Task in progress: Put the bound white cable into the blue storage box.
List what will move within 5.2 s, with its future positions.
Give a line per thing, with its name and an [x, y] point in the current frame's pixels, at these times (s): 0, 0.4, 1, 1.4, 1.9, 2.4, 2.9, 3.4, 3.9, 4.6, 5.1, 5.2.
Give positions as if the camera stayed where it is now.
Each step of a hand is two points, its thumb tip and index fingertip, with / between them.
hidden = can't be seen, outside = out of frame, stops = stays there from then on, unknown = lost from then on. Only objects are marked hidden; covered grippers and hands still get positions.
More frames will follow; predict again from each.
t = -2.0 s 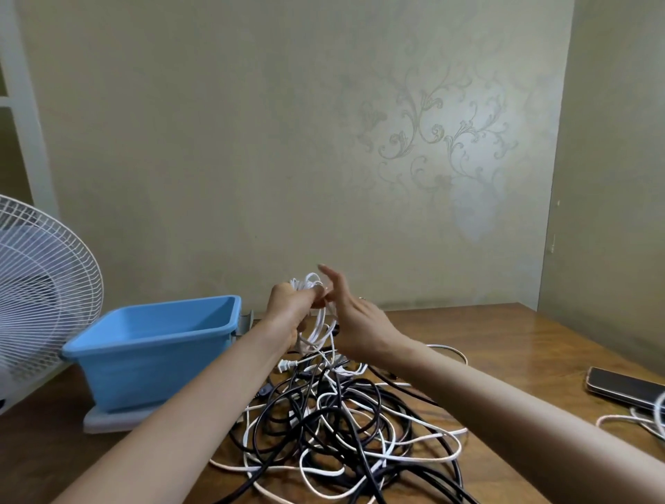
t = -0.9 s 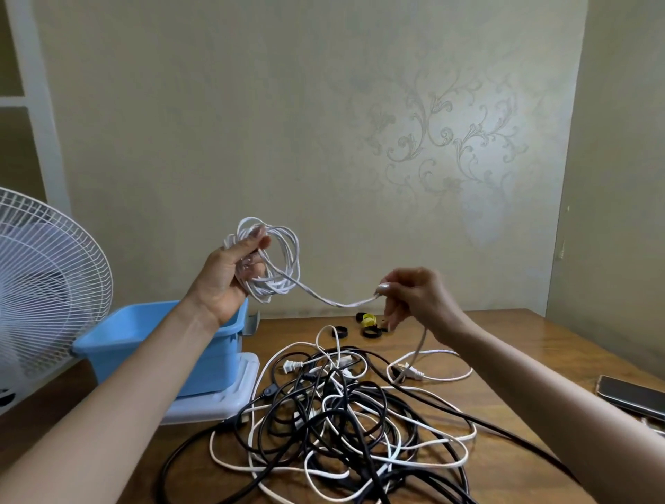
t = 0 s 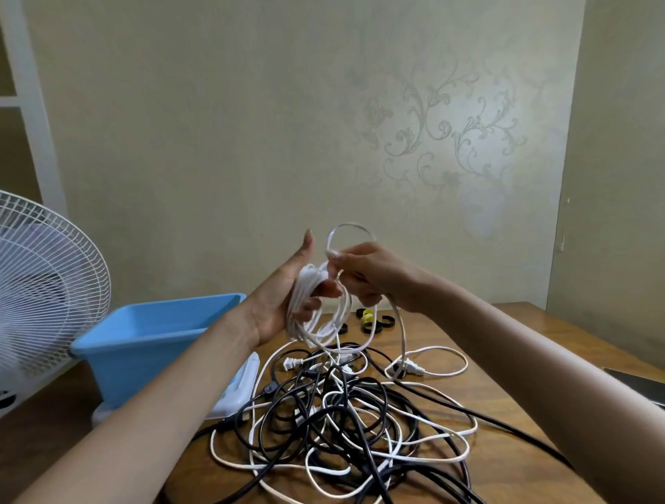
coiled white cable: [318, 301] [314, 295] [326, 291] [328, 289] [290, 258] [336, 300] [303, 242] [277, 257] [329, 329] [284, 255] [322, 296] [327, 303]
left hand: [309, 234]/[333, 283] [314, 262]/[289, 278] [322, 255]/[322, 275] [319, 254]/[308, 272] [266, 228]/[263, 244] [334, 244]/[356, 267] [276, 212]/[274, 223] [259, 207]/[265, 225] [326, 255]/[337, 291] [276, 229]/[273, 242] [315, 252]/[320, 278] [318, 254]/[330, 290]
right hand: [330, 254]/[331, 281] [311, 336]/[313, 361] [328, 300]/[314, 293] [318, 306]/[310, 302] [388, 308]/[393, 310] [331, 279]/[333, 283] [361, 306]/[363, 291] [434, 306]/[437, 309] [319, 290]/[317, 299] [383, 349]/[395, 360] [379, 273]/[364, 269] [363, 265]/[342, 262]

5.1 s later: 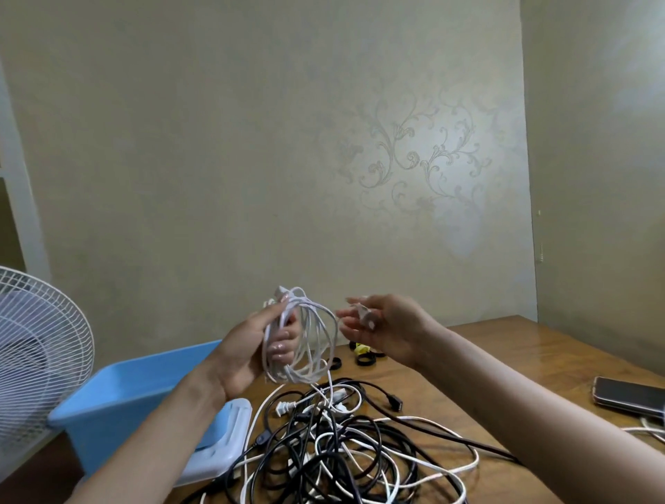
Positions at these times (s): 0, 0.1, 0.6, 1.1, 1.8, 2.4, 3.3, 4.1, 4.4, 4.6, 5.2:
coiled white cable: [300, 338] [305, 344] [316, 394] [325, 409] [334, 436] [334, 435] [316, 415] [321, 409] [371, 436] [385, 446] [397, 470]
black velcro strap: [366, 360] [366, 360] [366, 360] [366, 360] [366, 360] [341, 368] [317, 359] [312, 399] [368, 446] [373, 454] [385, 468]
left hand: [290, 295]/[296, 320] [293, 295]/[307, 331] [308, 311]/[327, 363] [324, 359]/[331, 379] [322, 423]/[326, 416] [323, 416]/[321, 421] [319, 393]/[310, 394] [325, 393]/[331, 401] [374, 442]/[365, 424] [382, 449]/[375, 427] [387, 456]/[385, 448]
right hand: [355, 308]/[341, 306] [338, 302]/[318, 301] [310, 333]/[304, 326] [325, 391]/[301, 363] [318, 419]/[307, 406] [337, 379]/[335, 370] [309, 360]/[311, 356] [344, 357]/[346, 360] [351, 421]/[336, 424] [368, 439]/[350, 443] [384, 465]/[377, 476]

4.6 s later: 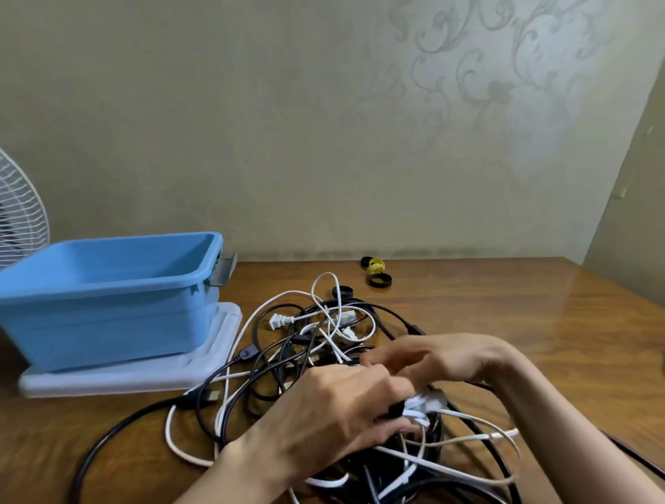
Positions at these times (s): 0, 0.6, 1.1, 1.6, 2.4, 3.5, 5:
coiled white cable: [418, 407] [424, 432] [401, 424] [391, 426] [382, 457] [372, 429] [43, 206]
black velcro strap: [396, 409] [404, 421] [393, 424] [393, 409] [391, 434] [386, 399] outside
left hand: [415, 413]/[409, 382] [423, 425]/[419, 411] [412, 404]/[390, 414] [413, 403]/[390, 404] [408, 437]/[399, 414] [390, 392]/[395, 409] outside/[1, 213]
right hand: [390, 389]/[367, 392] [401, 415]/[389, 423] [395, 396]/[389, 398] [391, 377]/[393, 376] [385, 423]/[392, 416] [383, 426]/[397, 424] [192, 277]/[219, 266]

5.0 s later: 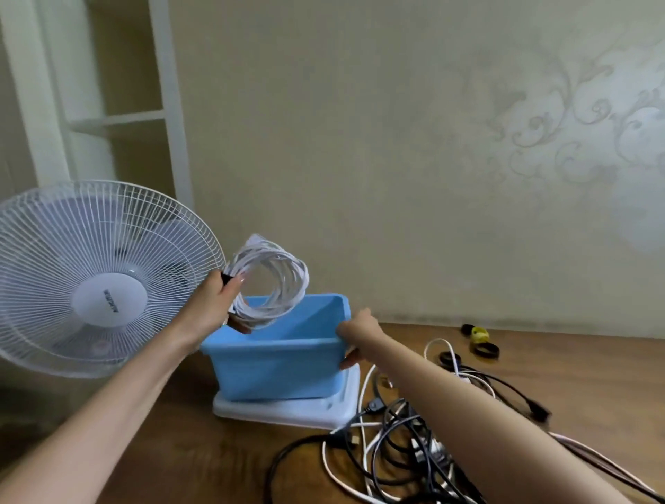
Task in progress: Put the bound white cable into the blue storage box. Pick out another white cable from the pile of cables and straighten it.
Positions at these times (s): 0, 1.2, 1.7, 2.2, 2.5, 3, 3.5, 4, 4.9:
loose white cable with plug: [442, 364] [442, 364] [451, 392] [513, 319] [519, 278] [466, 246] [523, 261] [496, 373] [393, 379]
tangle of black cables: [421, 447] [421, 447] [421, 447] [421, 447] [421, 447] [421, 447] [421, 447] [421, 447] [495, 451]
left hand: [244, 274]/[244, 285] [399, 346]/[399, 344] [445, 419]/[466, 419] [475, 398]/[454, 389] [467, 340]/[462, 370] [514, 205]/[546, 226] [474, 370]/[453, 344] [403, 417]/[396, 414] [383, 355]/[377, 355]
right hand: [337, 334]/[352, 326] [476, 370]/[470, 370] [502, 417]/[471, 399] [550, 283]/[537, 292] [608, 239]/[583, 250] [477, 315]/[481, 342] [562, 211]/[554, 243] [565, 353]/[566, 327] [519, 378]/[532, 395]

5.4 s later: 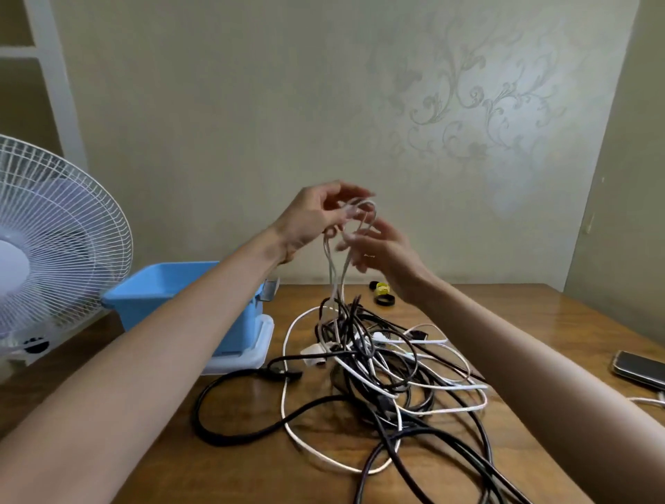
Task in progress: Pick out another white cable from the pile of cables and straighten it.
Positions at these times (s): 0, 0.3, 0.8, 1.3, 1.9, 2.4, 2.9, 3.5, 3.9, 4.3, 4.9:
loose white cable with plug: [341, 244] [358, 208] [354, 173] [356, 207] [374, 192] [354, 224] [279, 147] [379, 202] [372, 214] [333, 139] [361, 243]
tangle of black cables: [379, 369] [379, 369] [362, 344] [367, 354] [367, 372] stops
left hand: [353, 214]/[367, 196] [353, 256]/[353, 255] [313, 189]/[329, 208] [325, 180]/[338, 193] [306, 254]/[307, 275] [334, 165]/[354, 176] [146, 45]/[174, 42] [396, 251]/[402, 259] [343, 149]/[362, 169] [246, 8]/[258, 16] [366, 190]/[356, 232]
right hand: [345, 243]/[342, 227] [382, 152]/[373, 154] [378, 209]/[372, 205] [347, 241]/[353, 256] [425, 134]/[408, 127] [376, 202]/[360, 186] [427, 226]/[422, 219] [456, 28]/[428, 76] [401, 160]/[390, 166] [398, 214]/[383, 210] [349, 251]/[347, 213]

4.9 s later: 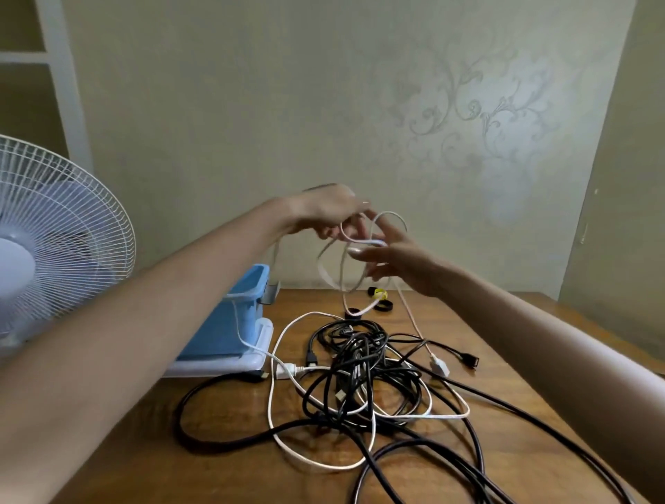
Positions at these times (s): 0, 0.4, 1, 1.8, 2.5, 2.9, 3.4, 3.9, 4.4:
loose white cable with plug: [362, 249] [408, 210] [424, 234] [362, 186] [408, 168] [402, 236] [399, 321] [423, 339] [462, 325]
left hand: [367, 199]/[357, 238] [357, 199]/[327, 169] [294, 362]/[299, 366] [194, 56]/[195, 54] [331, 232]/[340, 245] [303, 278]/[315, 274] [296, 263]/[305, 268] [417, 343]/[412, 355] [431, 310]/[428, 319]
right hand: [350, 257]/[348, 220] [405, 173]/[385, 184] [413, 178]/[391, 202] [397, 228]/[386, 230] [419, 120]/[408, 99] [420, 239]/[425, 242] [449, 295]/[465, 304] [435, 358]/[431, 352] [470, 320]/[469, 320]

